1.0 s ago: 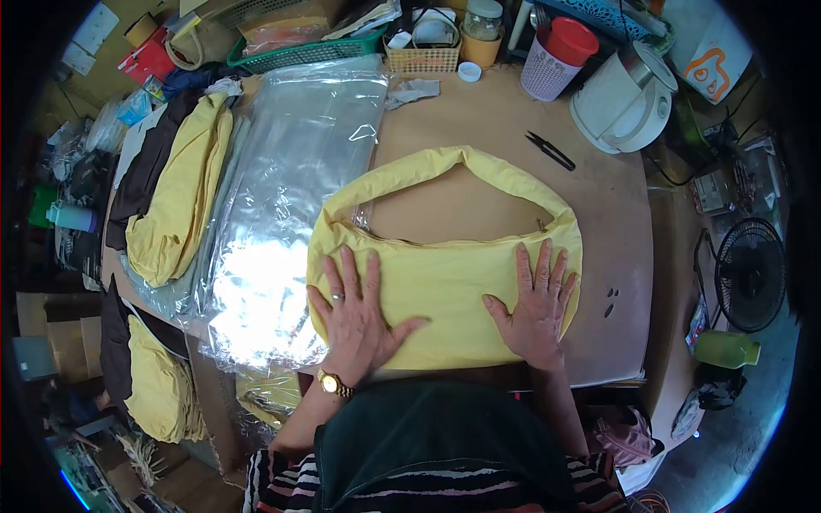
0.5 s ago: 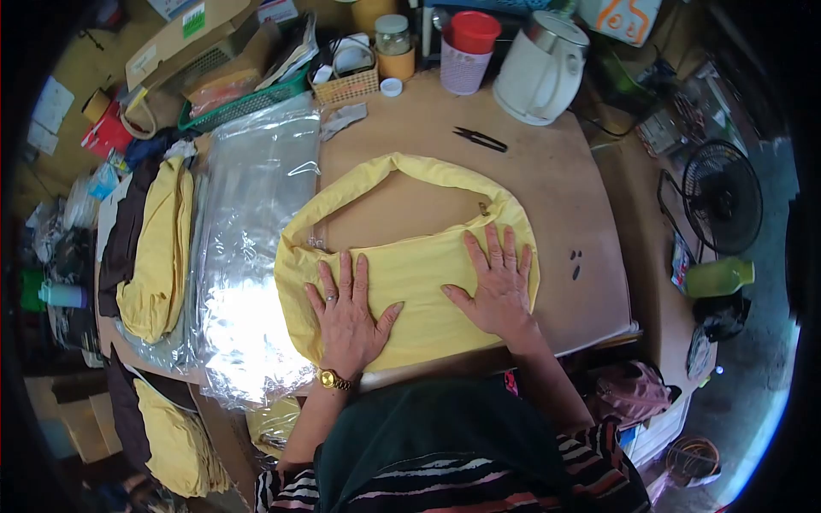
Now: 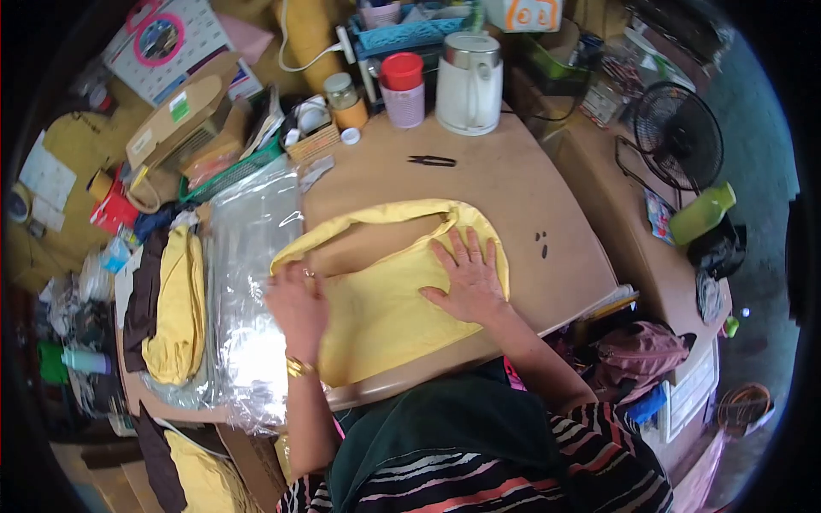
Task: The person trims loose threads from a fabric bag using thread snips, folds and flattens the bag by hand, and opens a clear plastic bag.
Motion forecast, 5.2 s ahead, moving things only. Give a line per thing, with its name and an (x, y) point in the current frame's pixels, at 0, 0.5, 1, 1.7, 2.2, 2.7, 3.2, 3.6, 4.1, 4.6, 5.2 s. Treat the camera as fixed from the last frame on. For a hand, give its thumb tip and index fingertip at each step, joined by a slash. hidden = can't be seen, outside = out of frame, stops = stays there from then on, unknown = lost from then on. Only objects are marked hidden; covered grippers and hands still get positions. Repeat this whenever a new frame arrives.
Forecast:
yellow fabric shoulder bag: (389, 298) (385, 293) (381, 292) (387, 305) (391, 301) (411, 301) (431, 291) (422, 286) (419, 270) stops
clear plastic bag: (254, 292) (254, 292) (254, 292) (254, 292) (254, 292) (254, 292) (254, 292) (254, 292) (245, 316) (257, 306) (256, 304)
left hand: (326, 279)/(307, 260) (456, 299)/(447, 266) (486, 265)/(482, 221) (483, 277)/(484, 245) (488, 278)/(494, 243) (460, 346)/(455, 298) (412, 388)/(405, 347) (359, 414)/(361, 383) (269, 409)/(257, 394) (283, 357)/(263, 338) (237, 333)/(236, 334)
right hand: (426, 288)/(441, 238) (523, 246)/(529, 243) (526, 281)/(532, 265) (511, 303)/(509, 294) (496, 345)/(495, 317) (481, 301)/(494, 243) (332, 354)/(311, 321) (334, 339)/(311, 299) (248, 373)/(245, 372) (299, 440)/(297, 438) (272, 402)/(254, 380)

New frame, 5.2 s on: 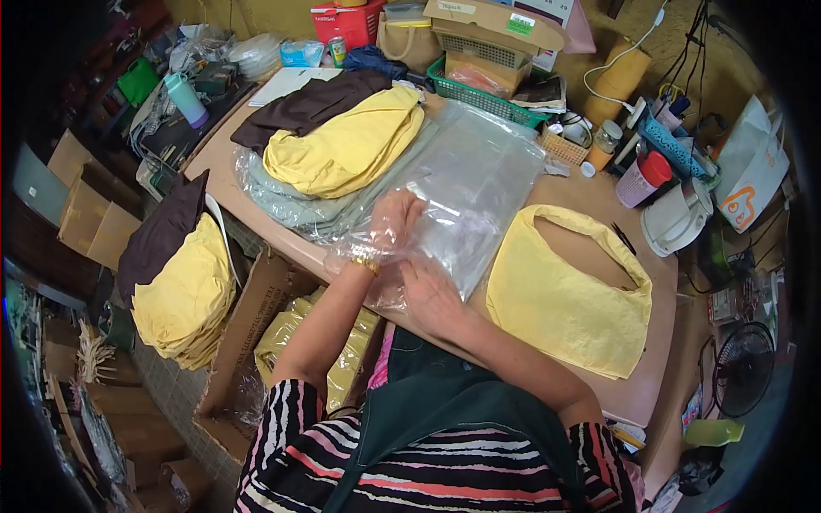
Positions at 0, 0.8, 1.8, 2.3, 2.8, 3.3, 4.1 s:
clear plastic bag: (443, 205) (445, 200) (443, 209) (205, 322) (391, 290) (495, 305) (496, 301)
left hand: (424, 211)/(420, 210) (371, 271)/(367, 240) (365, 303)/(361, 307) (167, 287)/(160, 281) (496, 336)/(513, 300) (510, 268)/(505, 256) (552, 272)/(547, 241)
right hand: (401, 289)/(402, 257) (388, 242)/(419, 196) (391, 249)/(403, 187) (398, 227)/(412, 177) (501, 265)/(484, 272) (627, 319)/(645, 305) (571, 280)/(575, 280)

